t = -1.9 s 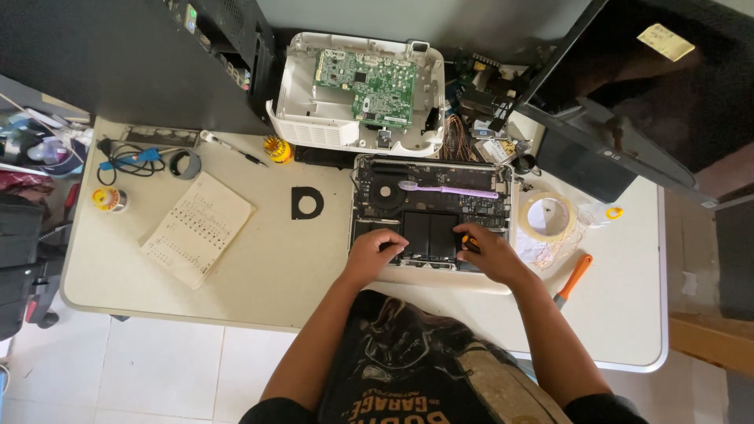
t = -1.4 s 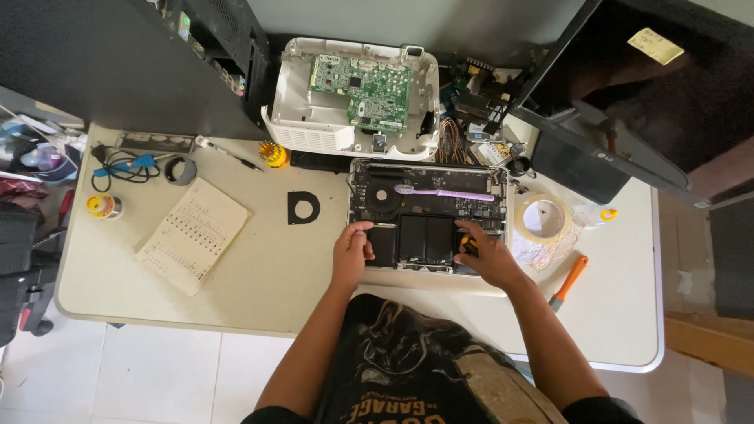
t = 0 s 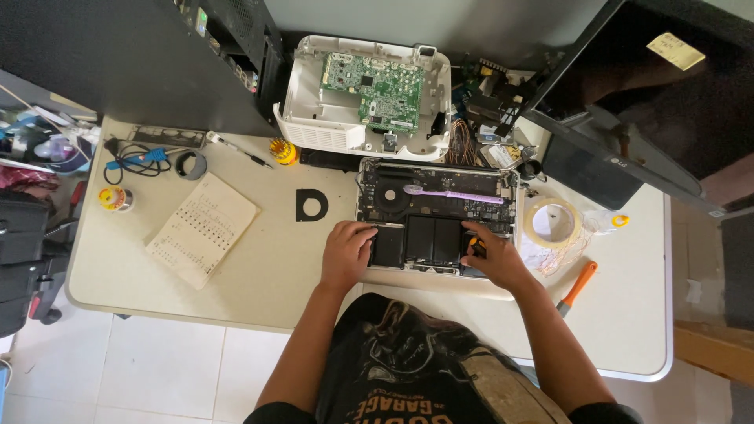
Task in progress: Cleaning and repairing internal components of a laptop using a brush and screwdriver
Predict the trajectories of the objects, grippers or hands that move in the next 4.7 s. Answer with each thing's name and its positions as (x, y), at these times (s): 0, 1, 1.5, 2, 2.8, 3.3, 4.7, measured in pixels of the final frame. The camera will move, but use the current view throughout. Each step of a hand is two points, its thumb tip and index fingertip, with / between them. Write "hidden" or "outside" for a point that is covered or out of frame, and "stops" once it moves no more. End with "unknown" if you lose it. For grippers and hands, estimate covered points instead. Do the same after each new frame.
left hand: (368, 240)/(376, 229) (406, 263)/(407, 231) (406, 265)/(406, 233) (402, 266)/(405, 236) (414, 265)/(411, 237) (409, 245)/(409, 244) (403, 250)/(408, 244)

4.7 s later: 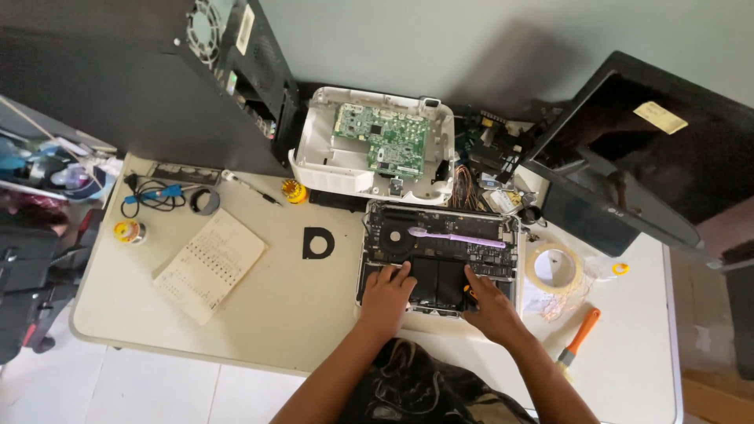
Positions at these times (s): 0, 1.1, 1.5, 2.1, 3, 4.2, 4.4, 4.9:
small orange-and-black screwdriver: (468, 290) (469, 290) (469, 288) (467, 289) (468, 290) (434, 287) (413, 280) (415, 279)
left hand: (406, 287)/(411, 281) (406, 303)/(411, 283) (372, 283)/(377, 268) (378, 274)/(377, 285) (376, 277)/(374, 280) (386, 278)/(386, 277) (383, 279)/(383, 278) (393, 266)/(397, 262)
right hand: (464, 314)/(466, 265) (464, 313)/(468, 266) (464, 314)/(468, 266) (462, 312)/(467, 264) (459, 315)/(465, 267) (421, 290)/(429, 263) (404, 288)/(411, 253) (406, 292)/(412, 255)

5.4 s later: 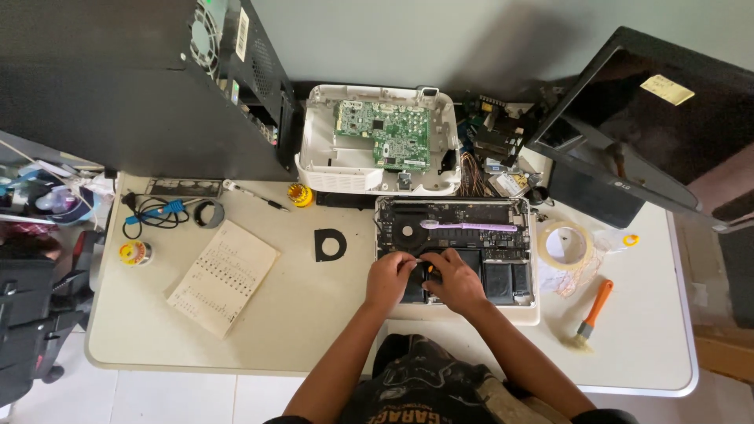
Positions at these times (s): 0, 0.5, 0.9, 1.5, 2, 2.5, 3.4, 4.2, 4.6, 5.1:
small orange-and-black screwdriver: (430, 271) (434, 271) (433, 270) (435, 273) (434, 271) (434, 271) (434, 272) (470, 262) (456, 262) (450, 262)
left hand: (414, 262)/(414, 261) (412, 260)/(414, 258) (422, 261)/(422, 258) (424, 267)/(433, 235) (418, 262)/(419, 223) (419, 262)/(420, 222) (419, 259)/(429, 225) (423, 264)/(428, 220) (421, 262)/(423, 219) (421, 260)/(421, 217)
right hand: (427, 288)/(423, 259) (427, 287)/(430, 246) (427, 289)/(432, 245) (427, 288)/(433, 247) (426, 290)/(432, 244) (426, 288)/(432, 243) (427, 289)/(433, 245) (467, 249)/(461, 244) (440, 260)/(446, 250) (435, 261)/(441, 253)

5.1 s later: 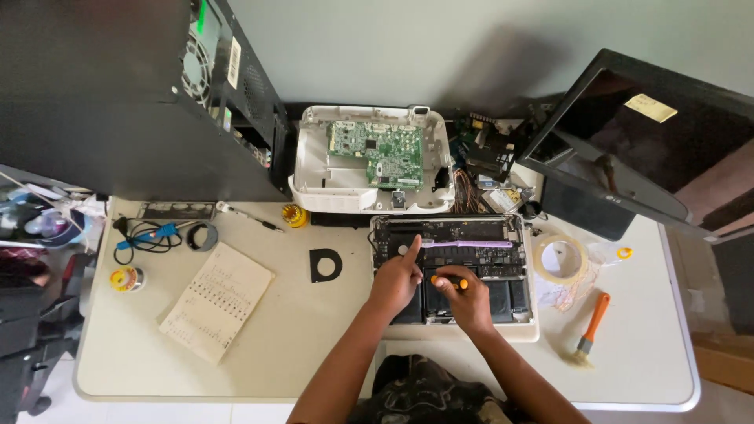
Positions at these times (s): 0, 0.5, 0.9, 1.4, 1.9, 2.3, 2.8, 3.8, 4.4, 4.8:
small orange-and-black screwdriver: (449, 281) (434, 270) (424, 274) (422, 280) hidden hidden hidden (422, 278) stops
left hand: (419, 280)/(418, 236) (419, 278)/(423, 240) (418, 280)/(422, 247) (417, 280)/(418, 246) (421, 278)/(423, 258) (414, 277)/(421, 253) (420, 279)/(419, 275) (416, 282)/(414, 250) stops
right hand: (434, 281)/(439, 272) (421, 276)/(428, 259) (416, 282)/(416, 267) (422, 286)/(422, 272) (410, 284)/(418, 279) (432, 295)/(432, 288) (410, 277)/(404, 274) (427, 280)/(428, 274) (425, 282)/(424, 271) (417, 280)/(412, 270)

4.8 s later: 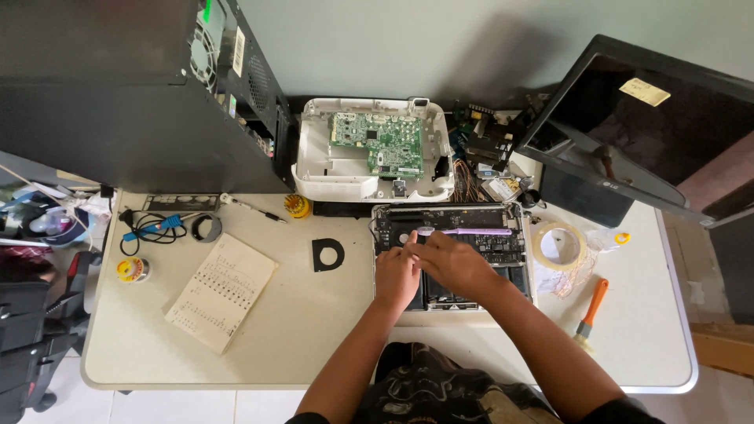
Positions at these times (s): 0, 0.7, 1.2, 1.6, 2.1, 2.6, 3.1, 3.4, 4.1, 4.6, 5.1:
left hand: (416, 264)/(412, 232) (416, 268)/(415, 234) (412, 272)/(413, 241) (419, 284)/(417, 267) (425, 287)/(420, 267) (425, 288)/(420, 268) (425, 289)/(419, 269) (424, 289)/(419, 270) (424, 289)/(418, 272) (424, 289)/(420, 268) (424, 290)/(415, 274)
right hand: (416, 261)/(412, 252) (421, 271)/(423, 259) (411, 261)/(429, 259) (430, 259)/(434, 245) (425, 262)/(421, 246) (417, 259)/(409, 242) (418, 262)/(410, 251) (410, 265)/(403, 258) (414, 263)/(406, 251) (421, 258)/(406, 247) (413, 267)/(404, 261)

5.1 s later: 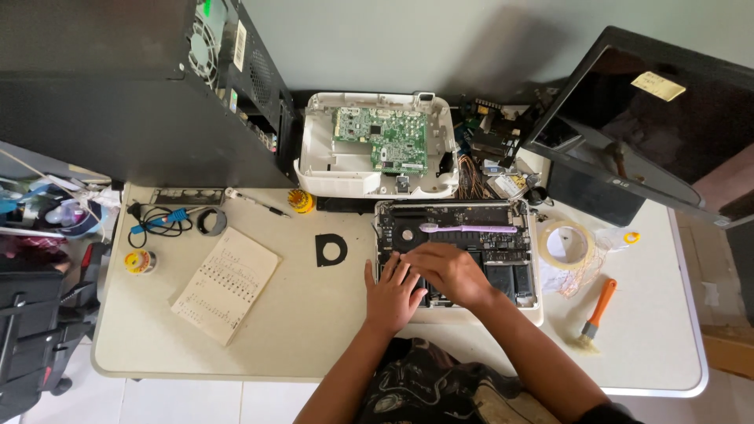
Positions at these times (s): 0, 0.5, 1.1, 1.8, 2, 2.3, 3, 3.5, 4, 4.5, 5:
small orange-and-black screwdriver: hidden hidden (422, 260) (421, 260) (421, 260) (420, 259) (424, 257) (427, 256) (522, 259) (528, 260) (519, 276)
left hand: (425, 287)/(417, 271) (425, 287)/(418, 269) (425, 287)/(421, 263) (424, 289)/(419, 268) (424, 287)/(420, 266) (425, 287)/(420, 264) (428, 294)/(419, 266) (430, 293)/(421, 263) (429, 294)/(423, 261) (456, 302)/(450, 270) (475, 325)/(487, 291)
right hand: (414, 265)/(404, 258) (415, 264)/(407, 257) (425, 257)/(414, 245) (412, 263)/(406, 248) (418, 261)/(409, 247) (419, 257)/(409, 243) (409, 265)/(401, 255) (424, 255)/(422, 238) (538, 255)/(541, 244) (551, 262)/(549, 253) (545, 273)/(540, 266)

